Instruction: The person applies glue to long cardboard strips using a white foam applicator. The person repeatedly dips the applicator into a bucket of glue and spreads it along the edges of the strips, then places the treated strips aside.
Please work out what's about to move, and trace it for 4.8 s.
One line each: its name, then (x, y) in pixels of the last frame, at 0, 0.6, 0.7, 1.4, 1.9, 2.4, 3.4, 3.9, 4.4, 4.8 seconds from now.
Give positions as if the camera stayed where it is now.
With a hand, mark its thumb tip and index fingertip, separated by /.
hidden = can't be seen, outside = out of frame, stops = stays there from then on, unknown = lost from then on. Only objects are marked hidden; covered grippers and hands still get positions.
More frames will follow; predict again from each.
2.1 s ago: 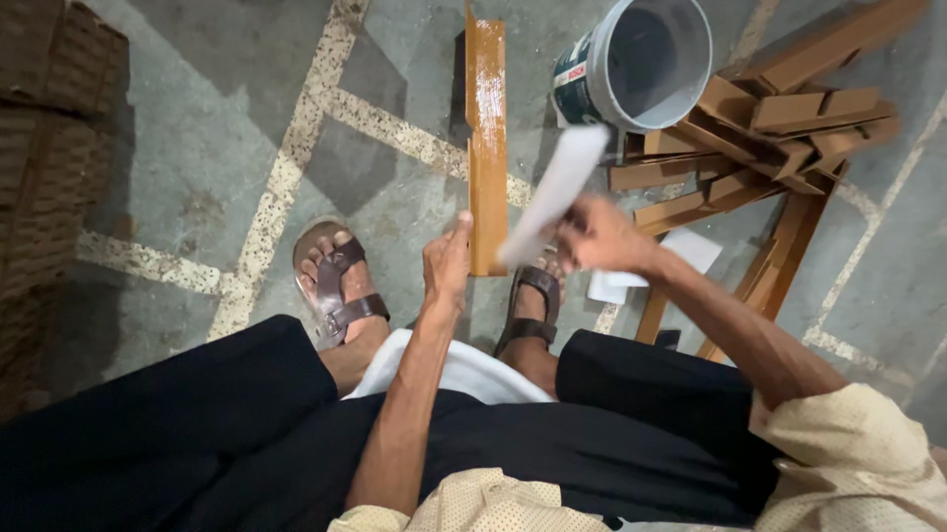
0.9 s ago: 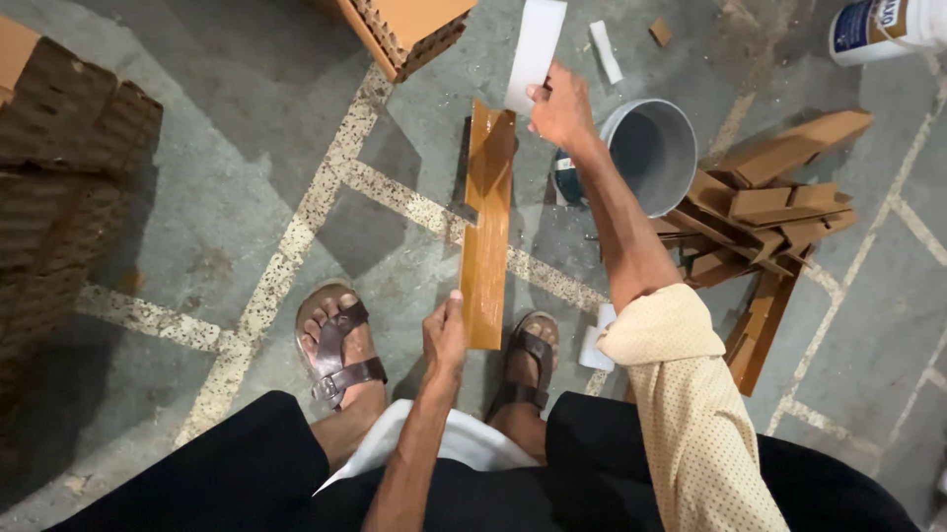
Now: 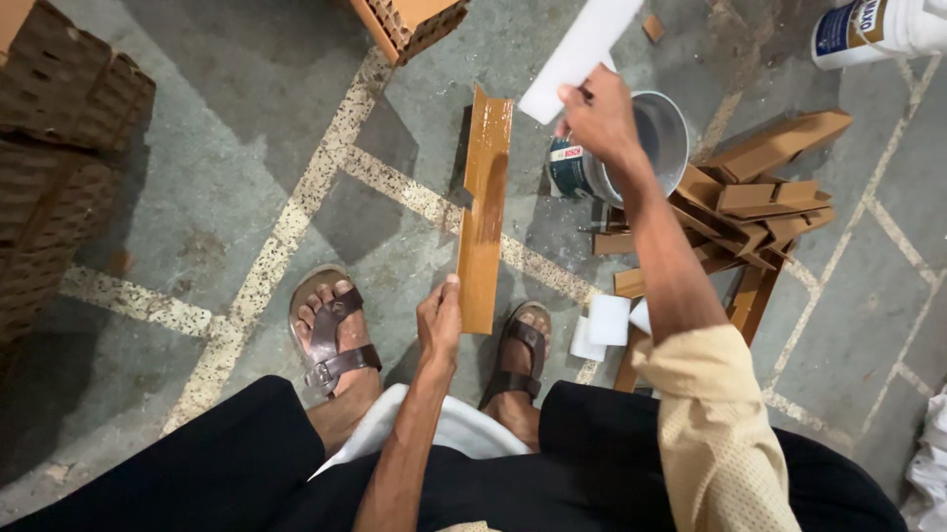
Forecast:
white foam applicator strip: (580, 53) (526, 155) (525, 196) (514, 259) (509, 317) (536, 299) (684, 245) (843, 250) (735, 246) (544, 139)
notched brown cardboard angle strip: (485, 210) (485, 215) (490, 213) (500, 225) (496, 226) (498, 221) (520, 220) (612, 243) (616, 236) (558, 225)
left hand: (451, 278)/(468, 290) (454, 280)/(466, 286) (459, 279)/(463, 278) (474, 279)/(470, 272) (468, 276)/(467, 273) (465, 275)/(467, 272) (452, 264)/(473, 265) (467, 268)/(466, 234) (475, 269)/(470, 250) (464, 272)/(463, 258)
right hand: (564, 89)/(561, 84) (521, 189)/(519, 187) (521, 233)/(518, 227) (532, 291)/(512, 272) (530, 344)/(506, 327) (549, 335)/(526, 320) (659, 285)/(647, 284) (781, 283)/(762, 281) (710, 282)/(699, 274) (553, 167)/(548, 142)

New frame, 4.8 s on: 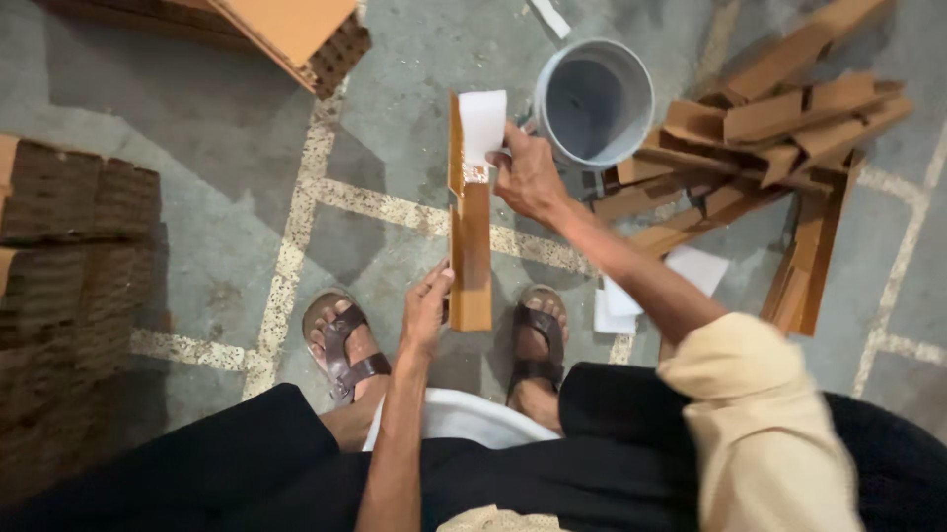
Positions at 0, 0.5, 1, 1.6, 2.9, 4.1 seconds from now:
white foam applicator strip: (482, 127) (483, 128) (484, 169) (488, 256) outside outside
notched brown cardboard angle strip: (471, 211) (463, 219) (463, 226) (467, 213) outside outside
left hand: (450, 272)/(452, 259) (458, 276)/(459, 258) (459, 275)/(462, 255) (458, 275)/(458, 251) (538, 226)/(536, 236) (561, 177)/(577, 144)
right hand: (499, 151)/(488, 128) (486, 162)/(480, 153) (492, 205)/(487, 205) (499, 288)/(497, 290) outside outside

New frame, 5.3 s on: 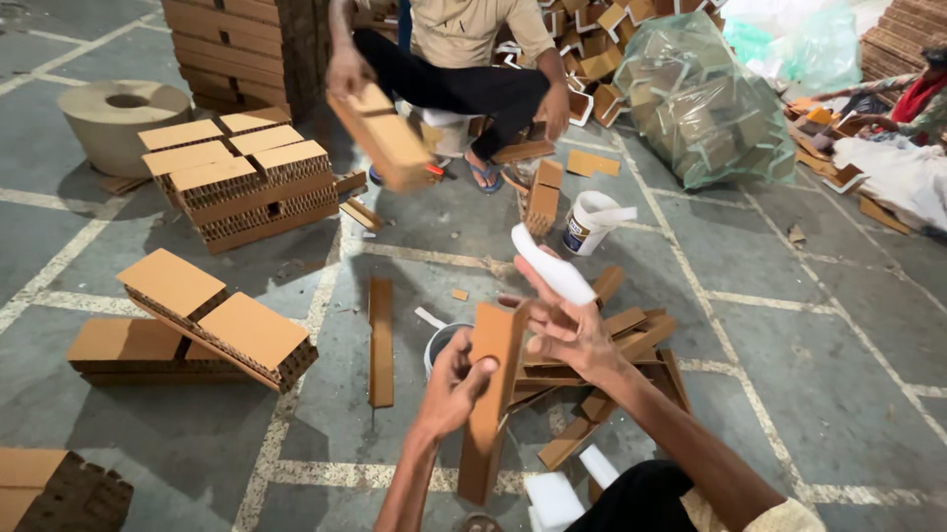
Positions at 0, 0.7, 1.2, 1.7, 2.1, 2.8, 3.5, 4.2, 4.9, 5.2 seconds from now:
white foam applicator strip: (553, 267) (526, 270) (509, 294) (535, 270) (499, 303) (476, 313) (463, 366) (508, 308) (511, 309) (508, 282)
notched brown cardboard angle strip: (493, 396) (483, 357) (428, 302) (469, 251) (450, 327) (379, 471) (390, 449) (416, 429) (453, 448) (474, 433)
left hand: (495, 356)/(493, 348) (509, 345)/(491, 338) (396, 289)/(385, 276) (520, 370)/(502, 359) (475, 395)/(471, 369) (394, 507)/(420, 501) (400, 512)/(416, 509) (408, 504)/(436, 512) (440, 518)/(476, 527) (459, 514)/(491, 523)
right hand: (529, 341)/(538, 253) (507, 327)/(549, 251) (497, 377)/(537, 273) (505, 346)/(552, 259) (491, 364)/(526, 283) (475, 338)/(485, 326) (467, 383)/(466, 377) (506, 311)/(514, 325) (513, 309)/(513, 319) (499, 306)/(503, 304)

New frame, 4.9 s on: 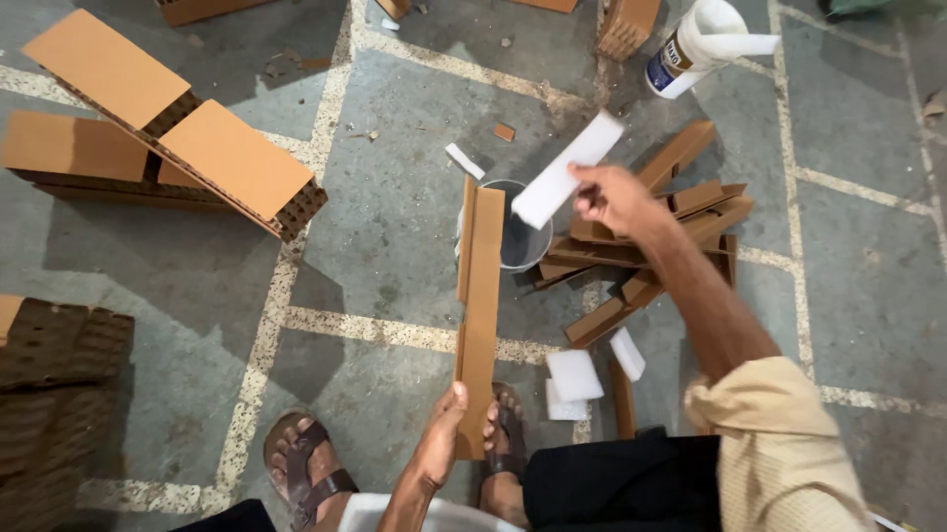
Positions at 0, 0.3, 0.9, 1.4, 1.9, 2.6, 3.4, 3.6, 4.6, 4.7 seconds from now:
white foam applicator strip: (568, 168) (591, 142) (578, 191) (645, 156) (600, 224) (609, 203) (573, 250) (666, 163) (595, 221) (569, 253)
notched brown cardboard angle strip: (478, 315) (505, 307) (517, 319) (520, 322) (518, 326) (511, 326) (500, 322) (496, 316) stops
left hand: (458, 382)/(490, 390) (480, 385)/(507, 391) (490, 403)/(511, 385) (455, 405)/(513, 423) (453, 410)/(512, 420) (454, 417)/(497, 417) (452, 412)/(489, 405) (445, 420)/(486, 410) (454, 416)/(486, 397) (452, 413)/(487, 396)
right hand: (571, 169)/(567, 181) (573, 173)/(574, 169) (568, 203)/(566, 162) (591, 169)/(606, 162) (555, 252)/(555, 233) (563, 173)/(588, 167) (526, 267)/(545, 245) (580, 188)/(604, 171) (534, 245)/(550, 228) (513, 276)/(527, 258)

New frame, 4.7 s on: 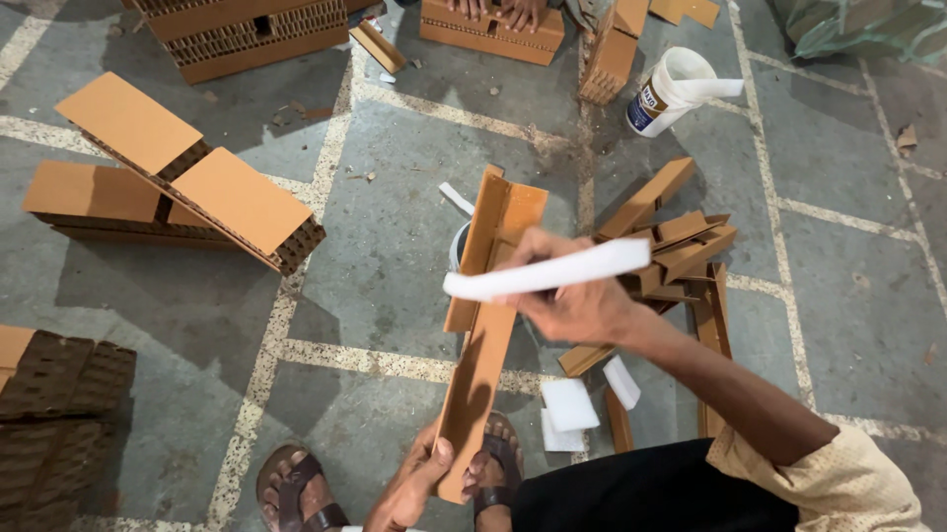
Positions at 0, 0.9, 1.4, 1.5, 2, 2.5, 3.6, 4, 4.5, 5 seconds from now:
white foam applicator strip: (547, 270) (547, 258) (648, 163) (640, 167) (641, 178) (625, 188) (602, 187) (606, 171) (678, 140) (624, 163)
notched brown cardboard angle strip: (488, 337) (491, 336) (489, 327) (491, 326) (502, 320) (501, 322) (466, 332) (487, 304) stops
left hand: (444, 436)/(479, 420) (450, 441)/(476, 406) (452, 434)/(468, 391) (455, 435)/(468, 388) (473, 438)/(478, 394) (475, 436)/(481, 396) (449, 440)/(450, 390) (468, 428)/(475, 384) (459, 436)/(467, 380) (466, 437)/(461, 379)
right hand: (496, 294)/(509, 277) (496, 295)/(503, 271) (587, 191)/(607, 199) (579, 193)/(602, 202) (596, 190)/(594, 166) (573, 196)/(572, 186) (557, 213)/(552, 211) (563, 177)/(554, 173) (598, 170)/(595, 172) (564, 182)/(561, 177)

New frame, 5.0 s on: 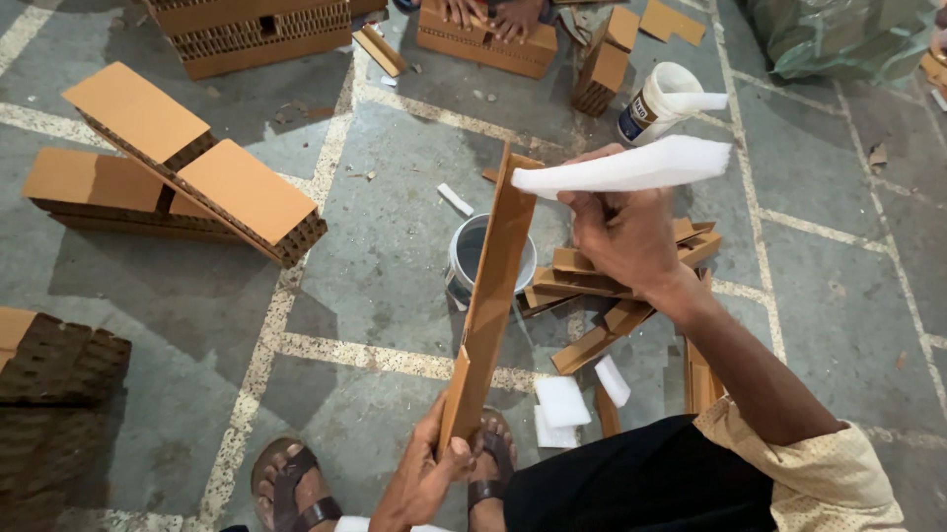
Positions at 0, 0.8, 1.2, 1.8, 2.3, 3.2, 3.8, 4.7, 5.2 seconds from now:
white foam applicator strip: (624, 170) (553, 237) (492, 295) (451, 319) (428, 353) (421, 380) (465, 289) (503, 252) (535, 252)
notched brown cardboard angle strip: (488, 307) (474, 302) (451, 299) (415, 302) (400, 357) (378, 354) (407, 385) (403, 351) (401, 340)
left hand: (466, 437)/(460, 382) (455, 432)/(467, 383) (441, 406)/(450, 367) (414, 382)/(432, 348) (413, 372)/(434, 348) (407, 363)/(436, 351) (391, 380)/(428, 373) (392, 392)/(423, 376) (396, 394)/(421, 366)
right hand: (566, 187)/(564, 183) (517, 262)/(511, 256) (488, 319)/(460, 316) (469, 352)/(445, 341) (452, 387)/(434, 372) (451, 426)/(436, 410) (477, 336)/(472, 319) (497, 280)/(503, 279) (529, 267)/(529, 270)

